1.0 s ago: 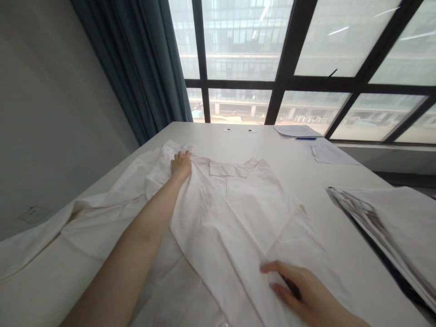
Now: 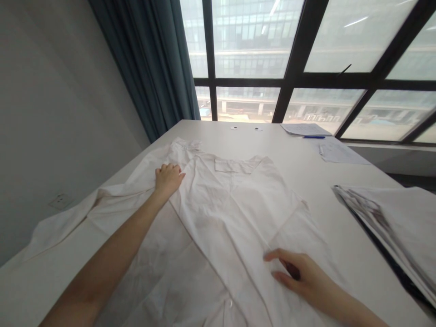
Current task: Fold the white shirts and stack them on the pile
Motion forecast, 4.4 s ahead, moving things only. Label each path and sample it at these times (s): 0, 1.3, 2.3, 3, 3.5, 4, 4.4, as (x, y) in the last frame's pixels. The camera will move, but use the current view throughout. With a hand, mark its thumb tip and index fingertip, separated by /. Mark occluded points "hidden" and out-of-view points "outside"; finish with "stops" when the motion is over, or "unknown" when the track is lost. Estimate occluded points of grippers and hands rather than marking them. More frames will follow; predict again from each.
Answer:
white shirt: (230, 245) (229, 250) (232, 245) (230, 254) (230, 266) (230, 272) (231, 269)
left hand: (184, 173)/(180, 172) (211, 186)/(208, 175) (209, 170)/(204, 163) (218, 215)/(223, 201) (203, 246)/(217, 239) (161, 211)/(174, 199) (216, 225)/(216, 205)
right hand: (275, 273)/(265, 264) (274, 275)/(266, 267) (268, 306)/(250, 277) outside unknown

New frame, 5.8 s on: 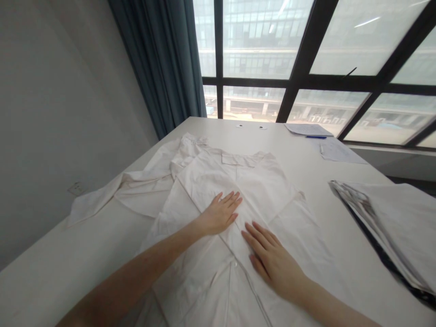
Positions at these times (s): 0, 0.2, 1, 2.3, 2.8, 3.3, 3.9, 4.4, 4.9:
white shirt: (235, 239) (236, 237) (235, 231) (234, 227) (240, 228) (239, 258) (242, 261) (243, 226) (243, 224)
left hand: (238, 214)/(243, 200) (233, 207)/(235, 190) (216, 171)/(211, 162) (210, 149)/(209, 148) (173, 170)/(178, 168) (139, 277)/(154, 268) (178, 192)/(176, 193) (179, 170)/(177, 164) (198, 243)/(203, 227)
right hand: (255, 254)/(242, 233) (253, 257)/(241, 234) (253, 257)/(240, 234) (271, 161)/(273, 158) (319, 191)/(319, 188) (329, 273)/(325, 277) (307, 209)/(308, 210) (316, 178)/(319, 173) (308, 238)/(309, 221)

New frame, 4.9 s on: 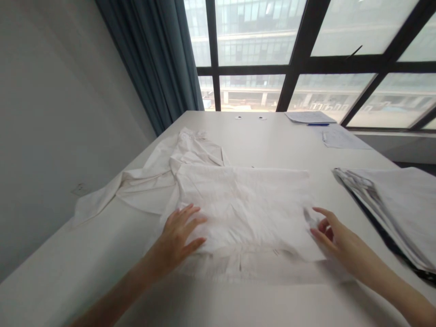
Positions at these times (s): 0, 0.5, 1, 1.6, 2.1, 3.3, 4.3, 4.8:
left hand: (203, 237)/(207, 221) (217, 254)/(227, 243) (209, 253)/(225, 242) (206, 253)/(224, 248) (207, 253)/(223, 251) (180, 220)/(178, 209) (210, 269)/(235, 261) (211, 258)/(232, 251)
right hand: (312, 226)/(313, 210) (311, 253)/(296, 240) (303, 263)/(280, 249) (304, 257)/(287, 247) (299, 255)/(282, 244) (312, 235)/(311, 220) (297, 274)/(274, 264) (299, 269)/(279, 262)

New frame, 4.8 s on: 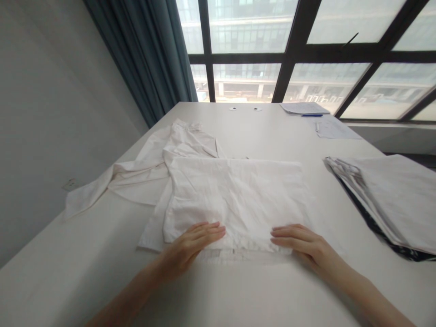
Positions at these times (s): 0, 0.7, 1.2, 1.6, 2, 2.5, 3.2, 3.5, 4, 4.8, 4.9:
left hand: (206, 244)/(225, 236) (212, 227)/(224, 223) (218, 246)/(228, 223) (165, 218)/(163, 206) (170, 226)/(169, 212) (167, 224)/(169, 209) (224, 187)/(228, 176) (217, 184)/(216, 170) (180, 162)/(181, 159) (178, 155)/(182, 150) (188, 156)/(192, 149)
right hand: (288, 249)/(270, 244) (288, 219)/(280, 215) (283, 229)/(278, 207) (311, 220)/(310, 207) (312, 224)/(309, 211) (310, 229)/(306, 217) (255, 183)/(248, 176) (254, 185)/(250, 174) (296, 170)/(296, 162) (296, 161)/(294, 159) (287, 160)/(284, 156)

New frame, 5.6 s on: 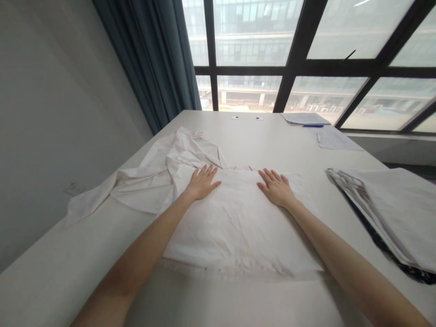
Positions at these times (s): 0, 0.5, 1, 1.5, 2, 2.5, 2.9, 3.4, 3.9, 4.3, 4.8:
white shirt: (242, 218) (241, 219) (241, 218) (242, 219) (241, 219) (242, 219) (242, 220) (244, 221) (272, 237) (260, 236) (229, 235)
left hand: (219, 182)/(216, 168) (199, 176)/(196, 164) (237, 219)/(237, 197) (206, 222)/(206, 200) (178, 208)/(176, 195) (176, 208)/(178, 197) (165, 205)/(164, 194) (166, 212)/(166, 199) (194, 210)/(202, 204) (200, 205)/(199, 189) (201, 176)/(202, 173)

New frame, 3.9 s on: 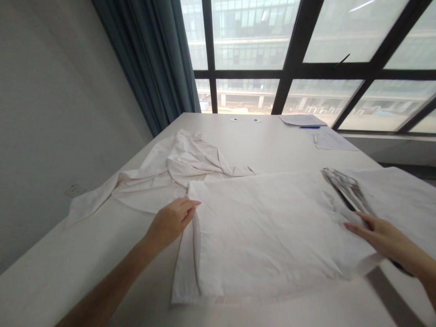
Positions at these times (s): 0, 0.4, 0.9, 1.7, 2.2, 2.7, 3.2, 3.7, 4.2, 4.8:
white shirt: (269, 234) (257, 233) (227, 232) (227, 236) (246, 209) (248, 214) stops
left hand: (193, 208)/(201, 204) (199, 205)/(198, 189) (200, 175)/(200, 173) (196, 184)/(195, 181) (192, 216)/(190, 212) (193, 210)/(193, 217) (198, 219)/(191, 227) (203, 226)/(201, 229) (206, 228)/(207, 222) (206, 228)/(205, 221)
right hand: (341, 218)/(348, 221) (311, 188)/(299, 182) (197, 245)/(186, 231) (195, 306)/(197, 264) (290, 242)/(272, 236) (293, 268)/(276, 259) (284, 276)/(281, 269) (292, 242)/(288, 239) (275, 256)/(261, 239) (276, 258)/(264, 236)

